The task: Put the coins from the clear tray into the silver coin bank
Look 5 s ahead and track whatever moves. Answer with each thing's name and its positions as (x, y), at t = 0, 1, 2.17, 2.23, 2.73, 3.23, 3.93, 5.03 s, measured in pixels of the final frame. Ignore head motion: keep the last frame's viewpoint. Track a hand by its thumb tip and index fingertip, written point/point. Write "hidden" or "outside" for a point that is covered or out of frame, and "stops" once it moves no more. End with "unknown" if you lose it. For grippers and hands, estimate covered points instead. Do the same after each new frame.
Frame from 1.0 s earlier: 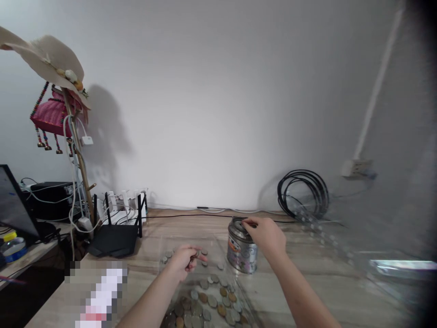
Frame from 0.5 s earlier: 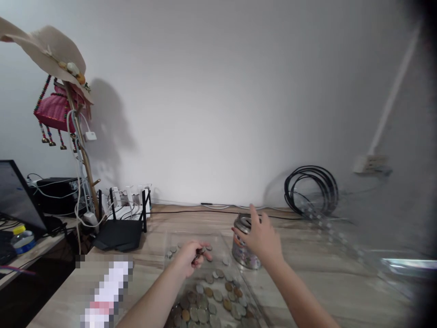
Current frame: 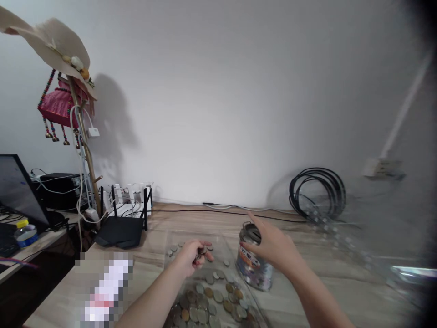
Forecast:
handful of coins: (199, 253) (202, 256) (199, 258) (200, 257) (193, 252) (195, 252) (199, 257) (202, 262)
left hand: (203, 247)/(211, 245) (206, 242)/(215, 249) (199, 232)/(212, 246) (200, 233)/(213, 247) (197, 244)/(202, 241) (197, 236)/(204, 243) (205, 252)/(209, 246) (211, 250)/(218, 257)
right hand: (244, 236)/(248, 211) (262, 230)/(260, 231) (205, 254)/(203, 259) (206, 252)/(204, 258) (260, 224)/(260, 230) unknown

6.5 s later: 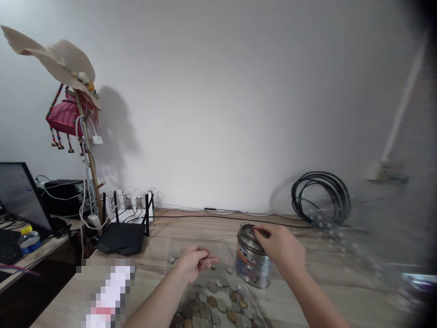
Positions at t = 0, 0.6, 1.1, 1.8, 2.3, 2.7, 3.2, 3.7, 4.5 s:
left hand: (208, 252)/(208, 251) (205, 244)/(215, 254) (204, 245)/(212, 253) (198, 236)/(215, 244) (190, 235)/(201, 241) (197, 270)/(197, 262) outside/(203, 326) unknown
right hand: (255, 228)/(254, 227) (225, 245)/(222, 246) (256, 232)/(255, 233) (221, 249)/(217, 249) (257, 233)/(258, 235) (209, 266)/(205, 259) outside/(192, 321) outside outside

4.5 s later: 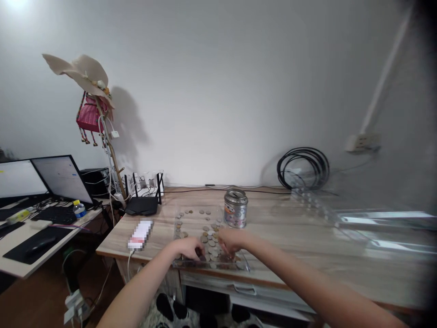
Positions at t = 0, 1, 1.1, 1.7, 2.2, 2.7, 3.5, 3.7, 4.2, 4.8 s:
handful of coins: (198, 251) (201, 212) (201, 211) (195, 212) (198, 210) (198, 211) (201, 212) (200, 210) (201, 210) (197, 211)
left hand: (199, 263)/(205, 261) (203, 203)/(203, 208) (204, 203)/(203, 206) (198, 205)/(196, 206) (197, 207)/(199, 206) (198, 207)/(203, 206) (206, 210)/(209, 209) (204, 205)/(206, 204) (204, 201)/(207, 202) (199, 209)/(201, 206)
right hand: (234, 259)/(227, 254) (205, 212)/(205, 212) (200, 206)/(200, 206) (195, 208)/(195, 211) (231, 186)/(233, 188) (215, 194)/(215, 195) (237, 190)/(238, 193) (233, 188)/(234, 190) (203, 206)/(204, 207) (239, 189)/(238, 190)

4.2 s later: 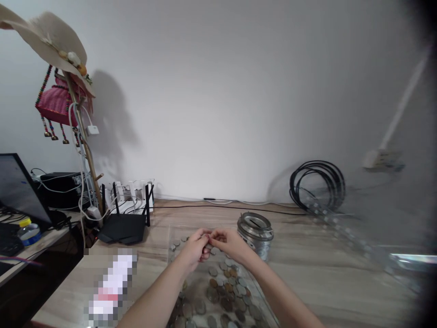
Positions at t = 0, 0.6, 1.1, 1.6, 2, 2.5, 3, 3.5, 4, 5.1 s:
left hand: (211, 233)/(213, 233) (201, 243)/(204, 238) (206, 244)/(207, 236) (206, 246)/(213, 240) (208, 246)/(208, 237) (203, 237)/(210, 237) (205, 243)/(210, 238) (204, 239)/(210, 238) (203, 240)/(206, 238) (191, 224)/(202, 231)
right hand: (209, 241)/(209, 242) (260, 217)/(256, 217) (247, 216)/(245, 215) (226, 226)/(224, 226) (254, 218)/(255, 220) (207, 244)/(204, 243) (238, 217)/(237, 216) (252, 215)/(251, 214) (210, 239)/(208, 242) (206, 244)/(199, 243)

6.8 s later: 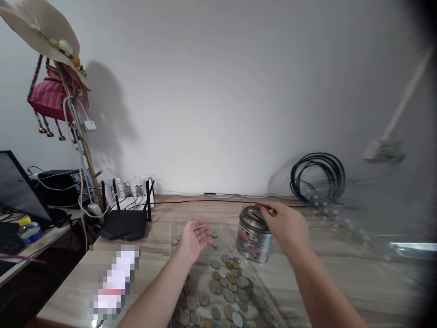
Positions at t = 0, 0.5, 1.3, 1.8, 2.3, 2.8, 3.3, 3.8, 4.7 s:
handful of coins: hidden hidden hidden (210, 320) (200, 325) (204, 249) (201, 240) (204, 244) (202, 241)
left hand: (195, 220)/(204, 223) (214, 239)/(217, 238) outside/(204, 306) outside outside (206, 233)/(217, 238) (205, 237)/(208, 234) (207, 229)/(212, 248) (207, 246)/(207, 235)
right hand: (259, 208)/(256, 206) (250, 207)/(248, 196) outside/(222, 316) outside outside (205, 244)/(202, 249) (246, 209)/(245, 210) (234, 215)/(230, 214) (260, 210)/(257, 211)

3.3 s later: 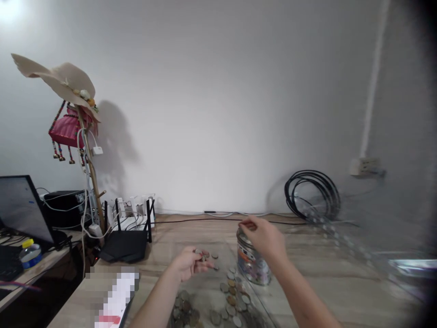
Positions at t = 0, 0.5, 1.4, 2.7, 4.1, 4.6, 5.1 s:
left hand: (204, 257)/(208, 255) (206, 249)/(212, 269) (207, 268)/(208, 256) (190, 239)/(207, 249) (183, 253)/(186, 251) (192, 265)/(189, 264) (190, 263)/(188, 264)
right hand: (241, 228)/(240, 229) (230, 233)/(227, 233) (254, 229)/(253, 230) (225, 237)/(222, 234) (206, 256)/(203, 249) (211, 253)/(211, 248) (208, 251)/(209, 247)

